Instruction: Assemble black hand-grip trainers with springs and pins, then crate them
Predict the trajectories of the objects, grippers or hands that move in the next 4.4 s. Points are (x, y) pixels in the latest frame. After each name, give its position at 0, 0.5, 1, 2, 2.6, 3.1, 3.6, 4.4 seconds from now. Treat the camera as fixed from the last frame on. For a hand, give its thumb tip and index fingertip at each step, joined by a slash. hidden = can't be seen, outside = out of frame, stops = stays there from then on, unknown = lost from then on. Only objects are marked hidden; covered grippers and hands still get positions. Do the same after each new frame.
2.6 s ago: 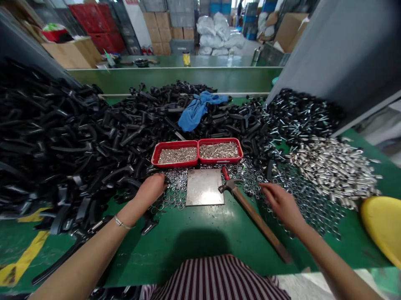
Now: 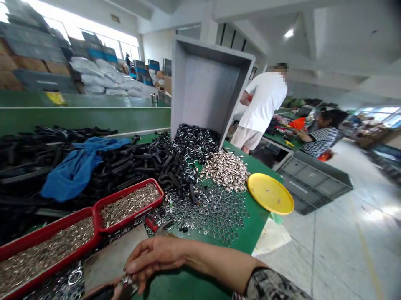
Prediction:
short black grip handle: hidden hidden (103, 275) outside outside outside (99, 297) (110, 298)
silver spring sleeve: (127, 285) (124, 254) (117, 261) outside outside outside (70, 277) (67, 286)
black-knobbed adjusting screw: hidden hidden hidden hidden hidden hidden (196, 173) (127, 247)
right hand: (128, 278)/(126, 276) (123, 260)/(127, 248) (109, 270)/(120, 254) (104, 251)/(107, 253) (87, 294)/outside outside (196, 175)/(195, 174) (122, 255)/(124, 238)

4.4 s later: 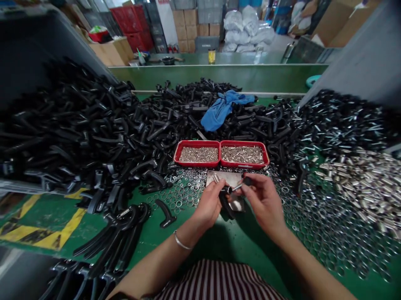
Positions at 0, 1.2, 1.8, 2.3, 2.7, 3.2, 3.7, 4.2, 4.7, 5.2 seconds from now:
wooden-handled claw hammer: (273, 216) (273, 216) (273, 216) (273, 216) (273, 216) (273, 216) (271, 206) (280, 231) (274, 218) (270, 215)
short black grip handle: (226, 203) (217, 197) (227, 212) (224, 198) (222, 203) (222, 196) (222, 191) (222, 191) (224, 192) (225, 194)
silver spring sleeve: (216, 178) (212, 182) (225, 202) (216, 185) (217, 190) (233, 186) (234, 186) (234, 186) (232, 185) hidden
black-knobbed adjusting screw: (243, 183) (223, 194) (227, 196) (230, 198) (226, 204) (227, 201) stops
left hand: (225, 179)/(224, 185) (220, 184)/(219, 188) (227, 195)/(227, 195) (223, 188)/(224, 189) (223, 190)/(224, 192) (236, 190)/(231, 187) (232, 154)/(232, 156) (232, 169)/(234, 167) (226, 183)/(223, 185) (231, 189)/(226, 184)
right hand: (248, 188)/(250, 177) (225, 193)/(225, 205) (228, 195)/(227, 208) (225, 203)/(228, 210) (227, 203)/(226, 212) (233, 223)/(238, 231) (263, 219)/(260, 216) (262, 211)/(262, 213) (260, 210)/(261, 213) (258, 206)/(257, 209)

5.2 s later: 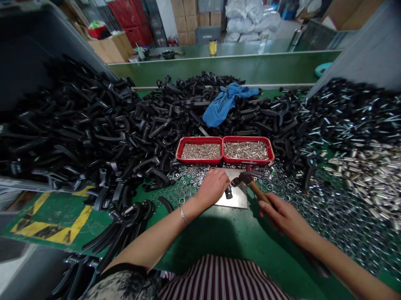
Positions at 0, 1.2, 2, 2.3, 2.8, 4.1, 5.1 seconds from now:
wooden-handled claw hammer: (274, 212) (268, 203) stops
blue cloth: (223, 103) (228, 98) (222, 169) (213, 271) (209, 228) (211, 252) (211, 252)
short black grip handle: (227, 191) hidden (270, 204) (295, 215) (253, 210) (270, 198) (238, 229)
silver spring sleeve: hidden hidden (299, 206) (333, 220) (277, 208) (288, 192) (241, 205)
left hand: (233, 186)/(228, 181) (223, 123)/(221, 102) unknown

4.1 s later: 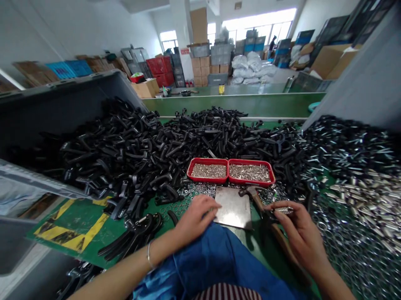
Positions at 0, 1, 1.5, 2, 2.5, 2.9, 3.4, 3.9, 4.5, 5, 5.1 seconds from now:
short black grip handle: (269, 215) (242, 250) (246, 236) (247, 231) (251, 226) (246, 231) (244, 230) (240, 223) (229, 216) stops
black forked grip handle: hidden (216, 137) (225, 214) (233, 199) (239, 196) (234, 199) (234, 203) (234, 202) (224, 201) stops
silver spring sleeve: (284, 210) (244, 221) (243, 206) (244, 198) (250, 195) (246, 196) (248, 199) hidden hidden hidden hidden
left hand: (216, 211)/(222, 207) (221, 146)/(218, 145) (231, 203)/(230, 207) (239, 198)/(236, 204) (244, 199)/(241, 201) (238, 200)/(238, 201) (240, 207)/(235, 198) (242, 218)/(233, 203) (239, 168)/(239, 169) (239, 167)/(237, 168) (237, 168)/(236, 168)
right hand: (277, 214)/(274, 206) (246, 218)/(237, 231) (242, 206)/(246, 213) (243, 199)/(247, 205) (249, 198)/(248, 203) (244, 202)/(245, 208) (245, 203)/(246, 211) (237, 205)/(236, 205) (244, 170)/(242, 171) (247, 166)/(245, 166) (250, 169)/(248, 167)

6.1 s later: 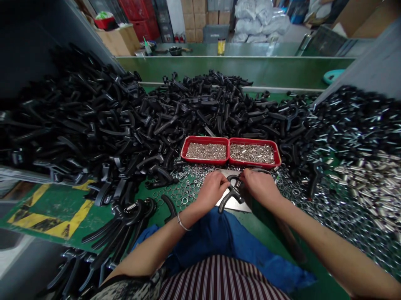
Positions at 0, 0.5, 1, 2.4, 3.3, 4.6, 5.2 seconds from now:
wooden-handled claw hammer: (281, 223) (281, 216) (286, 205) (279, 211) (321, 228) (272, 202) (272, 202)
red-handled screwdriver: hidden hidden hidden (260, 182) (260, 182) (251, 170) (239, 165)
short black grip handle: (228, 198) (231, 196) (229, 198) (236, 197) (234, 195) (239, 201) (238, 202)
left hand: (229, 183)/(227, 185) (233, 183)/(230, 184) (236, 184)/(232, 187) (233, 197)/(226, 173) (224, 188)/(222, 175) (232, 193)/(229, 181) (232, 194)/(229, 182)
right hand: (241, 177)/(245, 178) (260, 190)/(268, 194) (261, 192)/(259, 190) (256, 201)/(256, 200) (292, 200)/(296, 198) (245, 169)/(247, 169) (236, 164)/(234, 168)

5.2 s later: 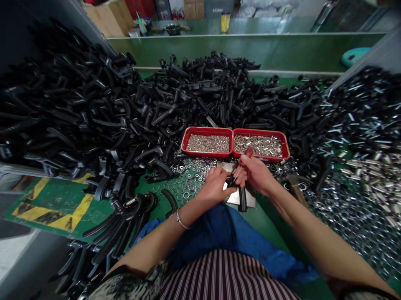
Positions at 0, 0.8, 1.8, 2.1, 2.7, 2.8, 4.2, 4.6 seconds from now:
red-handled screwdriver: (245, 158) (254, 167) (254, 166) (241, 165) (259, 164) (261, 164) (265, 192) (265, 192)
left hand: (236, 189)/(233, 176) (236, 190)/(232, 175) (234, 190)/(231, 175) (235, 190)/(231, 175) (234, 190)/(231, 175) (234, 190)/(231, 175) (200, 142)/(200, 142) (199, 140)/(201, 141)
right hand: (242, 158)/(239, 162) (243, 169)/(246, 169) (244, 169)/(245, 169) (233, 171)/(236, 170) (250, 166)/(251, 166) (251, 166)/(251, 166) (232, 151)/(232, 152) (217, 145)/(218, 146)

